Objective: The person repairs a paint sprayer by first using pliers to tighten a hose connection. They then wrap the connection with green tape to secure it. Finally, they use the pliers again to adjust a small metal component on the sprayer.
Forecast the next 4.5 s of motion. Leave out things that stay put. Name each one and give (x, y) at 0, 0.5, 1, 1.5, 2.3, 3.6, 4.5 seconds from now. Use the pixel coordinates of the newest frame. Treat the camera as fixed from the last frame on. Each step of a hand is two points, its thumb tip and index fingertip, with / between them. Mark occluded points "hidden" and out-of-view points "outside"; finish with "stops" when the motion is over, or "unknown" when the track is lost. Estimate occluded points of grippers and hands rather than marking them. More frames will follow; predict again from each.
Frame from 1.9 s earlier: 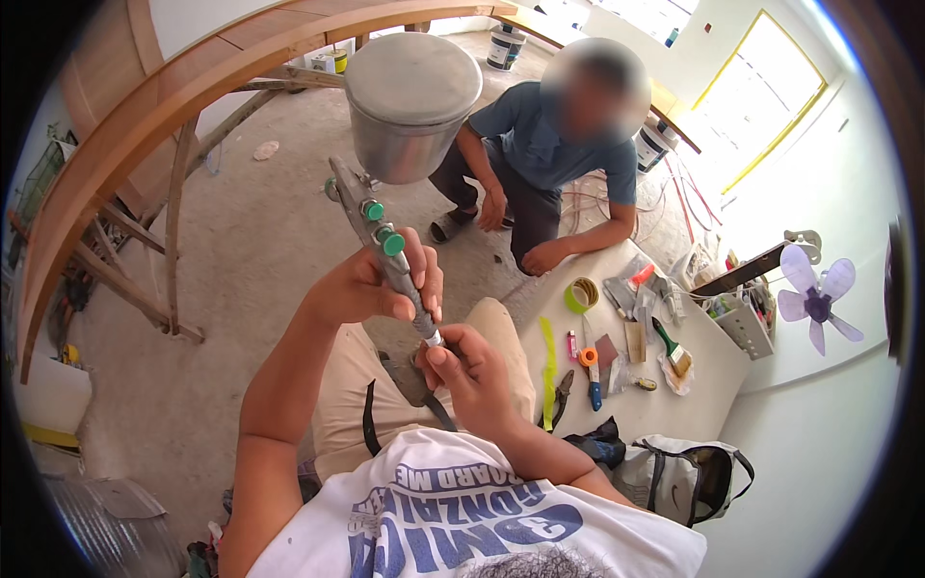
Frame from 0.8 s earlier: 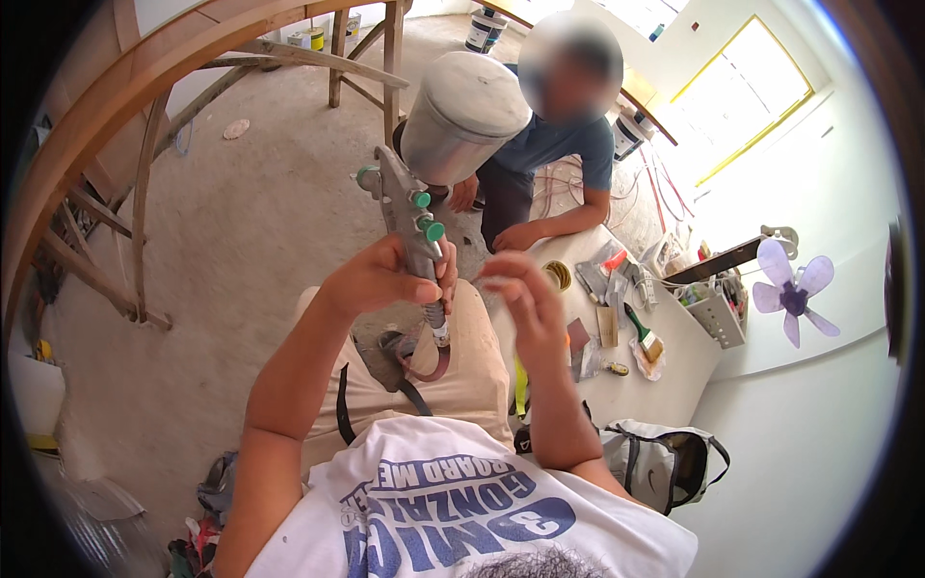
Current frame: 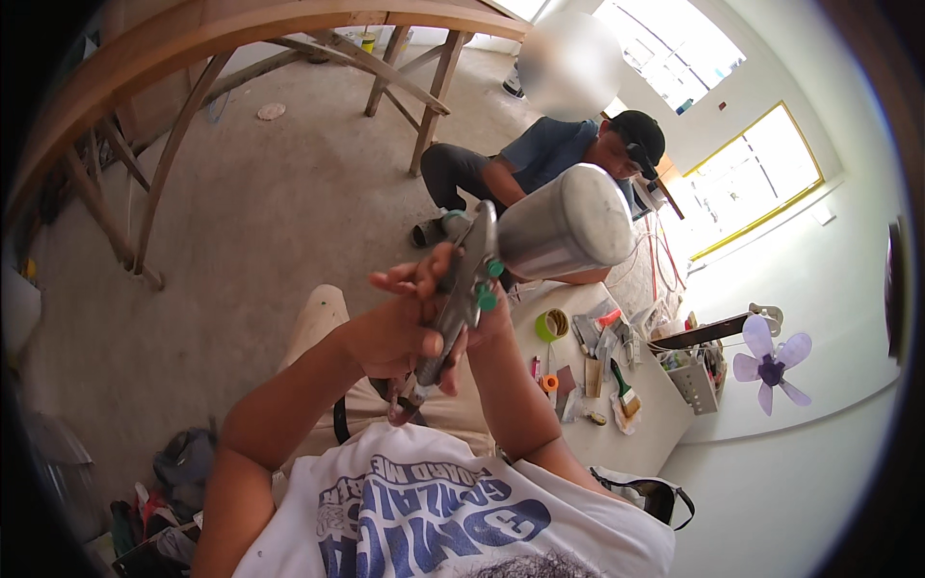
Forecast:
metal paint spray gun with cup: (491, 253) (509, 226) (512, 225) (591, 139) (606, 96) (639, 111) (624, 56)
red air hose: (400, 412) (406, 367) (422, 354) (442, 338) (473, 325) (476, 332) (521, 357)
left hand: (432, 344)/(459, 331) (418, 351)/(426, 355) (421, 317)/(416, 311) (472, 276)/(487, 267) (516, 247)/(531, 247) (523, 240)/(523, 241) (502, 262)/(543, 284)
right hand: (503, 290)/(433, 267) (509, 238)/(468, 229) (495, 229)/(489, 215) (582, 154)/(564, 129) (617, 196)/(576, 143) (580, 121)/(584, 111) (666, 171)/(624, 147)

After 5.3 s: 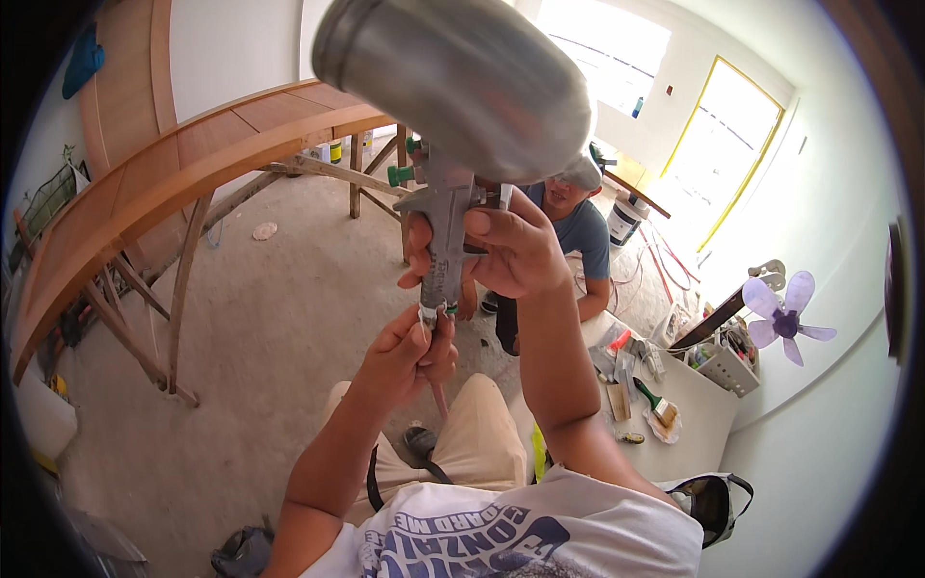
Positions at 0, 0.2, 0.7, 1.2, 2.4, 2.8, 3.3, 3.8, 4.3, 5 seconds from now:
metal paint spray gun with cup: (451, 159) (439, 190) (405, 254) (397, 180) (472, 155) (482, 156) (493, 173) (487, 165) (483, 174) (526, 182)
red air hose: (438, 390) (423, 376) (431, 384) (438, 393) (450, 386) (456, 328) (473, 335) (466, 339) stops
left hand: (414, 327)/(446, 333) (425, 308)/(441, 304) (422, 351)/(449, 355) (439, 333)/(455, 330) (451, 343)/(474, 344) (461, 337)/(474, 333) (474, 347)/(474, 327) (467, 348)/(474, 349) (463, 343)/(490, 362) (473, 363)/(459, 346)
right hand: (482, 215)/(428, 196) (436, 267)/(420, 259) (493, 242)/(408, 180) (455, 251)/(433, 174) (470, 180)/(455, 191) (474, 172)/(463, 187) (485, 193)/(472, 198) (487, 186)/(479, 213) (499, 190)/(488, 210) (499, 188)/(494, 223)

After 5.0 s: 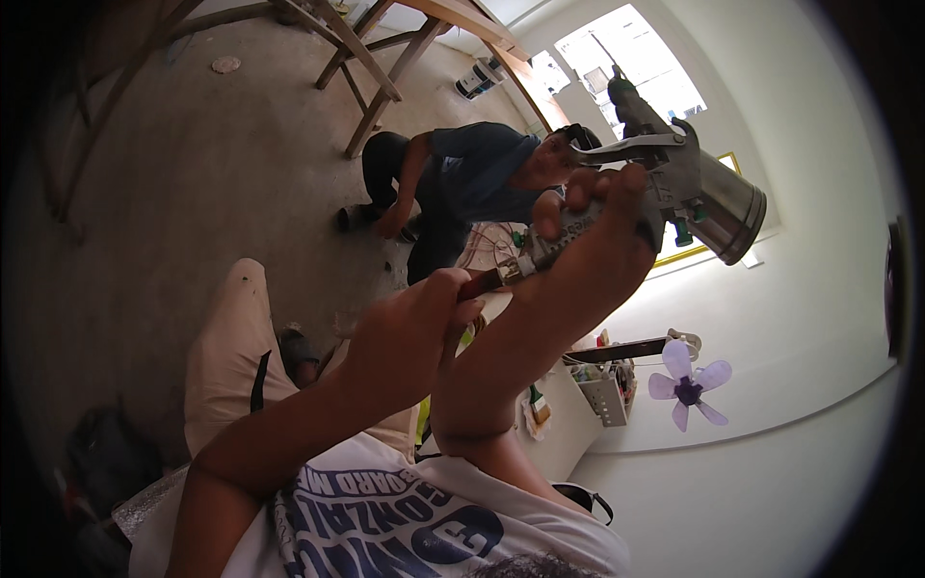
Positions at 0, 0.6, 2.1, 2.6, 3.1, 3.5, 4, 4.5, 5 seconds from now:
metal paint spray gun with cup: (668, 173) (661, 159) (654, 160) (651, 167) (666, 185) (644, 169) (668, 197) (654, 154) (587, 120)
red air hose: (477, 286) (496, 305) (497, 314) (489, 307) (462, 312) (469, 326) (477, 308) (456, 311) hidden
left hand: (471, 311)/(462, 284) (468, 295)/(490, 350) (490, 318)/(482, 360) (500, 320)/(494, 309) (465, 333)/(466, 322) (475, 332)/(482, 357) (491, 313)/(495, 300) (458, 305)/(485, 310) (453, 308)/(458, 313)
right hand: (644, 160)/(602, 181) (651, 179)/(607, 187) (643, 184)/(603, 197) (622, 186)/(589, 203) (636, 192)/(593, 212) (630, 187)/(583, 217) (623, 203)/(585, 219) (626, 258)/(598, 161) (514, 163)/(532, 134)

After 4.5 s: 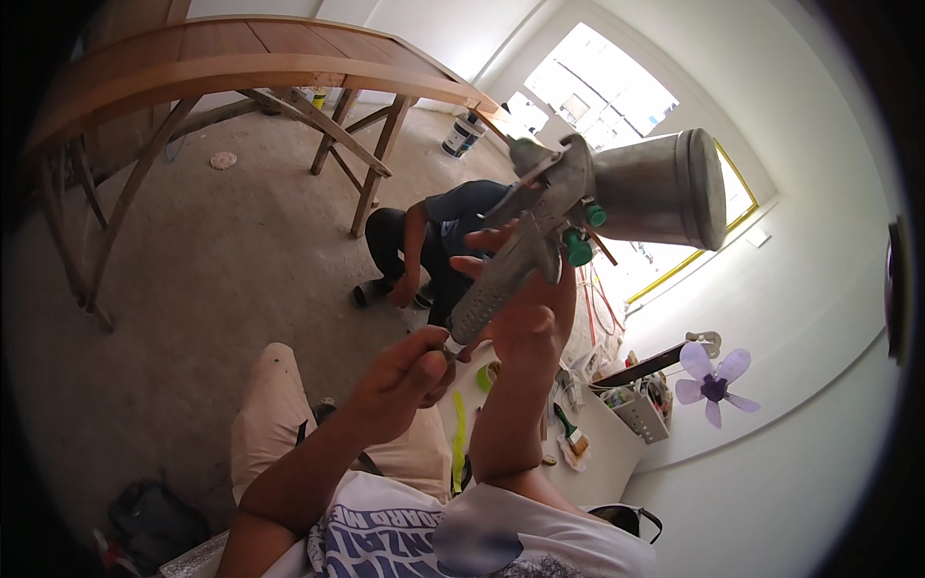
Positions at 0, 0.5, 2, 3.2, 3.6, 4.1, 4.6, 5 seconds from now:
metal paint spray gun with cup: (571, 195) (513, 185) (552, 201) (403, 306) (423, 287) (446, 260) (467, 265) (465, 276)
red air hose: (441, 361) hidden (446, 352) (307, 434) (329, 413) (338, 398) (348, 373) (340, 360)
black-handled pliers: hidden hidden hidden (510, 455) (464, 458) (474, 457) (541, 443) (567, 445)
strip of green tape: hidden hidden hidden (479, 452) (479, 452) (479, 452) (528, 431) (548, 424)
left hand: (439, 356)/(467, 357) (439, 359)/(449, 363) (452, 361)/(452, 350) (336, 356)/(332, 344) (362, 314)/(358, 314) (400, 308)/(388, 300) (418, 310)/(415, 295) (415, 305)/(416, 294)
right hand: (553, 293)/(529, 216) (455, 240)/(471, 210) (506, 221)/(512, 218) (409, 403)/(413, 376) (447, 471)/(469, 463) (471, 465)/(473, 462) (537, 453)/(549, 441) (559, 448)/(566, 443)

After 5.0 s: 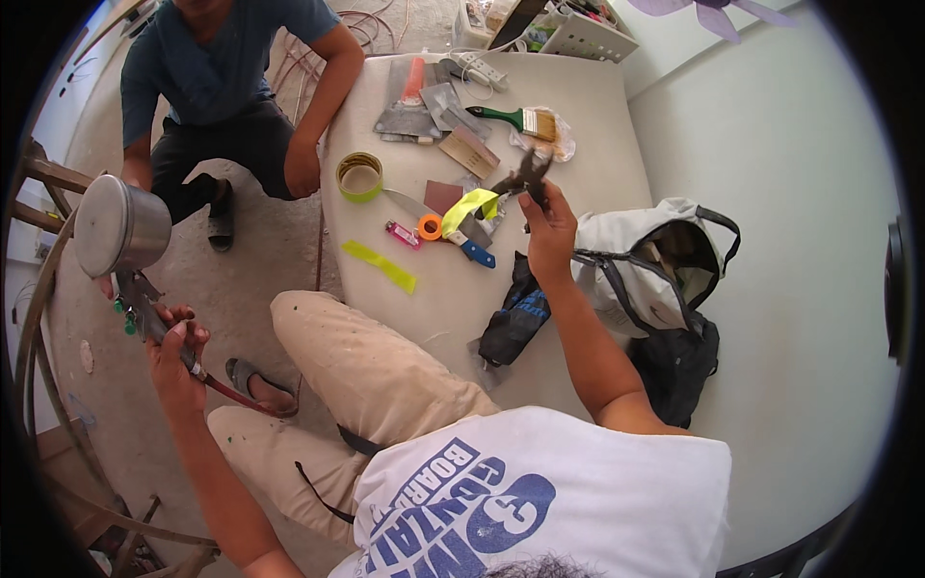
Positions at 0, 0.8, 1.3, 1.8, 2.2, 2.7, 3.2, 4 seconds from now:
metal paint spray gun with cup: (133, 275) (135, 267) (115, 241) stops
red air hose: (243, 400) (243, 373) (229, 330) stops
black-handled pliers: (526, 179) (396, 298) (364, 306) (388, 280) (434, 245) (447, 231) (511, 199) (467, 237)
strip of green tape: (468, 207) (409, 355) (375, 360) (377, 331) (400, 287) (407, 270) (429, 315) (443, 309)
left hand: (178, 330)/(167, 313) (183, 299)/(175, 286) (243, 335)/(224, 316) (368, 336)/(356, 329) (408, 303)/(386, 297) (402, 287)/(388, 274) (406, 308)/(394, 320) (428, 304)/(414, 310)
right hand: (520, 199)/(523, 182) (408, 305)/(393, 297) (376, 312)/(362, 308) (396, 300)/(386, 280) (432, 272)/(428, 247) (443, 260)/(448, 237) (504, 216)/(501, 206) (470, 246)/(458, 236)

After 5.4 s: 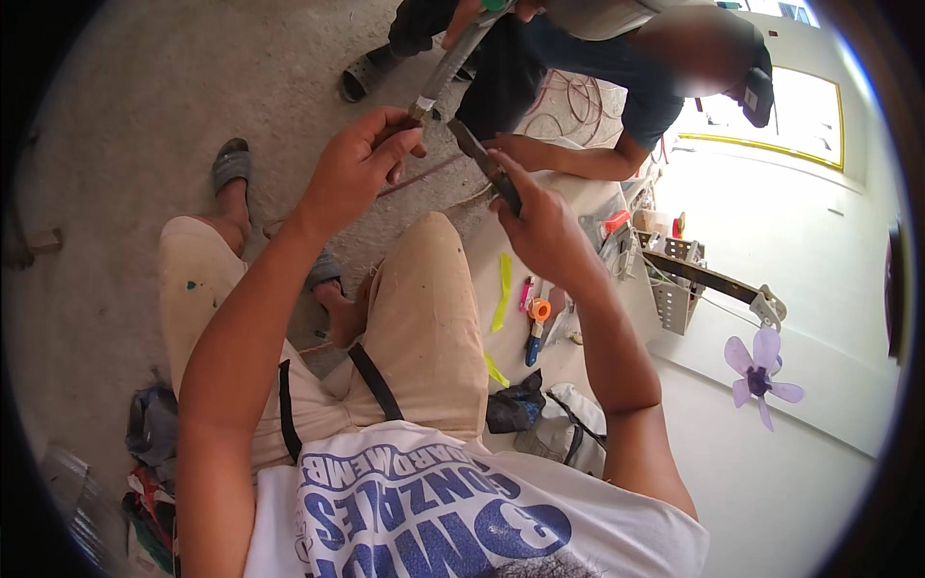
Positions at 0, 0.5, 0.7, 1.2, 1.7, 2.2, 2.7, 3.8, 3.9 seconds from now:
metal paint spray gun with cup: (484, 26) outside outside outside outside (437, 54) (422, 25) outside outside
red air hose: (397, 133) (411, 94) (415, 96) (408, 103) (389, 132) (359, 125) (340, 111) (359, 123) (355, 124)
black-handled pliers: (486, 163) (472, 125) (470, 116) (467, 105) (471, 107) (452, 93) (427, 79) (429, 93) (426, 91)
left hand: (414, 134)/(424, 125) (413, 102)/(419, 88) (419, 100)/(422, 85) (417, 98)/(426, 81) (416, 71)/(430, 48) (561, 14)/(526, 19) (513, 10)/(479, 1) (540, 4)/outside (538, 3)/outside
right hand: (501, 208)/(499, 159) (489, 174)/(482, 104) (488, 173)/(489, 98) (494, 158)/(499, 88) (506, 163)/(500, 109) (494, 144)/(487, 101) (492, 127)/(469, 76) (472, 154)/(484, 73) (469, 156)/(484, 76)

